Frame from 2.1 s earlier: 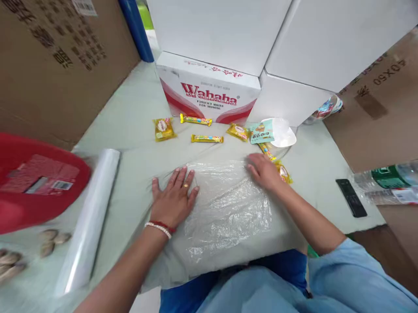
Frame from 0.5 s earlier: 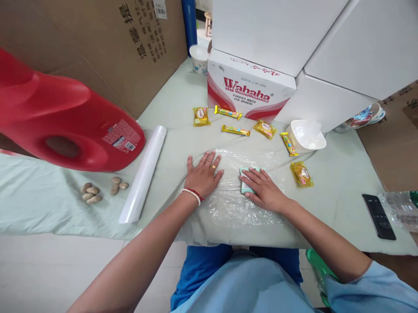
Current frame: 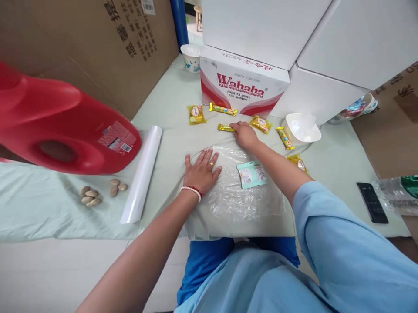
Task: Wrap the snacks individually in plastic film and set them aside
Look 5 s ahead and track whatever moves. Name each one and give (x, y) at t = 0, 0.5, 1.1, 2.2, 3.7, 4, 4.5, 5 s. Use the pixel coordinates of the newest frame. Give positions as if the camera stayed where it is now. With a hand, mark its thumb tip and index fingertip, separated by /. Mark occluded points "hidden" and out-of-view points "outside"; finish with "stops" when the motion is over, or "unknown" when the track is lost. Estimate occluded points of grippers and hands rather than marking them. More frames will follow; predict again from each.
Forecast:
light teal snack packet: (251, 175) (251, 175) (249, 177) (242, 181) stops
long yellow snack bar: (230, 128) (256, 164) (253, 174) (253, 166) (240, 179) (245, 178) stops
long yellow snack bar: (223, 110) (223, 110) (223, 110) (223, 110) (223, 110) (223, 110) (220, 109) (245, 157)
right hand: (234, 133)/(230, 127) (263, 169)/(253, 161) (259, 188)/(249, 169) (253, 173)/(248, 162) (241, 186)/(239, 173) (257, 163)/(253, 159) (225, 114)/(223, 109) (248, 162)/(247, 157)

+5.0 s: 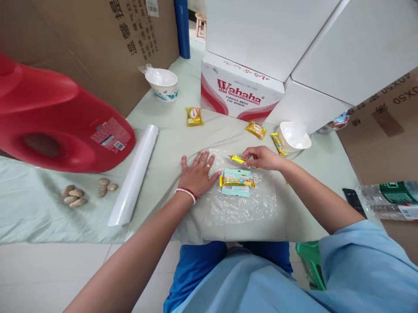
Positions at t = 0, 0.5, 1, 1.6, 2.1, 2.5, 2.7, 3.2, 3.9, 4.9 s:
clear plastic film sheet: (238, 190) (238, 190) (238, 190) (238, 190) (238, 190) (238, 190) (239, 185) (237, 174) (238, 173) (232, 179)
long yellow snack bar: (237, 183) (237, 183) (237, 183) (237, 183) (237, 183) (237, 183) (237, 183) (237, 183) (246, 171) (247, 175)
long yellow snack bar: (241, 160) (238, 174) (238, 175) (250, 177) (250, 177) (250, 177) (250, 177) (250, 177) (252, 167) (255, 172)
left hand: (218, 171)/(215, 156) (215, 168)/(214, 156) (208, 179)/(209, 162) (211, 200)/(212, 178) (199, 205)/(210, 177) (211, 228)/(229, 207) (212, 219)/(215, 221) (216, 176)/(211, 175) (241, 164)/(243, 161) (245, 181)/(241, 173)
right hand: (244, 165)/(242, 160) (235, 183)/(231, 173) (235, 185)/(230, 168) (236, 196)/(227, 176) (239, 197)/(230, 173) (266, 211)/(259, 198) (272, 217)/(266, 213) (272, 175)/(270, 177) (262, 172)/(260, 173) (265, 181)/(263, 182)

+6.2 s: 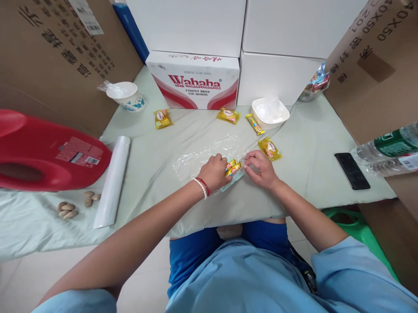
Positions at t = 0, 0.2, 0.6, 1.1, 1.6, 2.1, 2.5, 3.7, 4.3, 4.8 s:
clear plastic film sheet: (209, 167) (208, 166) (211, 168) (210, 168) (206, 168) (207, 168) (205, 168) (211, 175) (216, 170) (219, 169)
light teal snack packet: (232, 177) (232, 177) (225, 169) (220, 169) (216, 167) (219, 165) (217, 167) (214, 168) (213, 169) (214, 166)
long yellow snack bar: (232, 170) (231, 171) (228, 181) (224, 177) (221, 177) (228, 174) (230, 173) (216, 176) (218, 172) (219, 171)
long yellow snack bar: (230, 165) (230, 167) (225, 175) (221, 172) (217, 172) (226, 168) (228, 168) (214, 171) (217, 168) (218, 168)
left hand: (229, 176)/(226, 167) (232, 179)/(228, 170) (228, 187)/(222, 183) (208, 170)/(205, 176) (222, 187)/(226, 175) (220, 178)/(221, 170) (219, 178)/(223, 174) unknown
right hand: (244, 166)/(244, 168) (242, 165)/(242, 167) (233, 160)/(235, 165) (229, 160)/(234, 164) (229, 162)/(232, 167) (214, 147)/(210, 139) (211, 150)/(211, 151) (219, 184)/(213, 186) (218, 185)/(218, 189) (222, 189)/(220, 191)

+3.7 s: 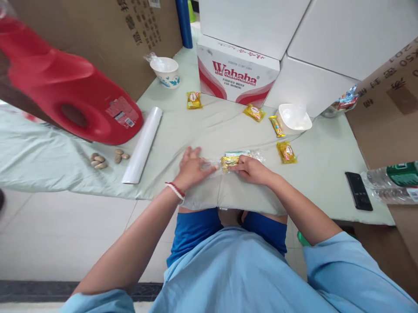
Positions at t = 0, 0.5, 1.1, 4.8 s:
clear plastic film sheet: (232, 162) (238, 158) (239, 158) (340, 113)
light teal snack packet: (235, 156) (235, 156) (236, 154) (344, 112)
right hand: (236, 172)/(229, 173) (235, 173)/(233, 177) (241, 176)/(236, 178) (316, 115)/(312, 115)

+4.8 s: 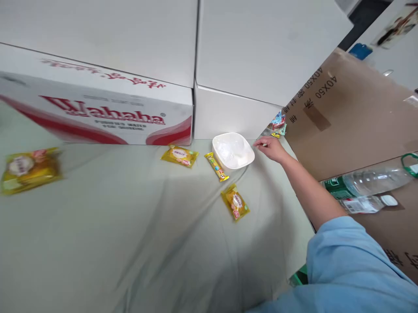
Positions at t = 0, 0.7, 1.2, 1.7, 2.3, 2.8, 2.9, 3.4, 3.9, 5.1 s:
square yellow snack packet: (30, 169) (30, 169) (30, 169) (30, 169) (30, 169) (30, 169) (30, 169) (30, 169) (30, 169) (146, 164)
crumpled clear plastic cover: hidden hidden hidden (240, 154) (202, 279) outside outside outside outside (222, 247)
right hand: (259, 144)/(255, 144) (252, 153)/(251, 148) (245, 151)/(237, 140) (245, 154)/(243, 155) (207, 277)/(212, 271) outside outside outside outside (240, 228)/(239, 226)

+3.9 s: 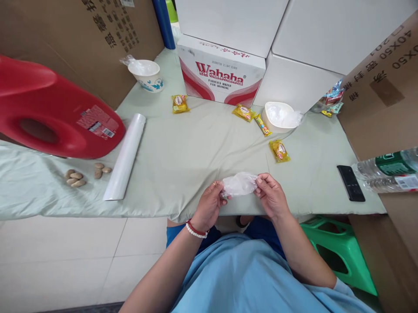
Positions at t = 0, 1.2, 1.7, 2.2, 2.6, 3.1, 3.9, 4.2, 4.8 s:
square yellow snack packet: (180, 103) (224, 110) (222, 115) stops
square yellow snack packet: (279, 150) (278, 150) (242, 113) (240, 117) stops
crumpled clear plastic cover: (239, 184) (263, 174) (240, 138) (267, 168) (248, 156) (253, 158) (261, 160) stops
white paper bowl with blue pattern: (146, 76) (146, 76) (146, 76) (146, 75) (199, 99) (236, 154) (229, 148) (229, 148) (266, 161)
wad of translucent plastic: (138, 66) (138, 66) (138, 66) (138, 65) (193, 89) (234, 158) (275, 114) (280, 114) (283, 114)
left hand: (226, 180)/(223, 186) (230, 120)/(223, 107) (213, 121)/(208, 109) (160, 85)/(148, 76) (197, 108)/(195, 105) (224, 163)/(234, 156) (221, 162)/(227, 158) (221, 162)/(228, 160) (256, 173)/(266, 172)
right hand: (255, 180)/(255, 182) (279, 162)/(278, 164) (242, 120)/(240, 122) (277, 164)/(277, 167) (259, 151)/(257, 151) (237, 166)/(228, 150) (275, 115)/(276, 106) (282, 108)/(286, 100) (286, 177)/(275, 164)

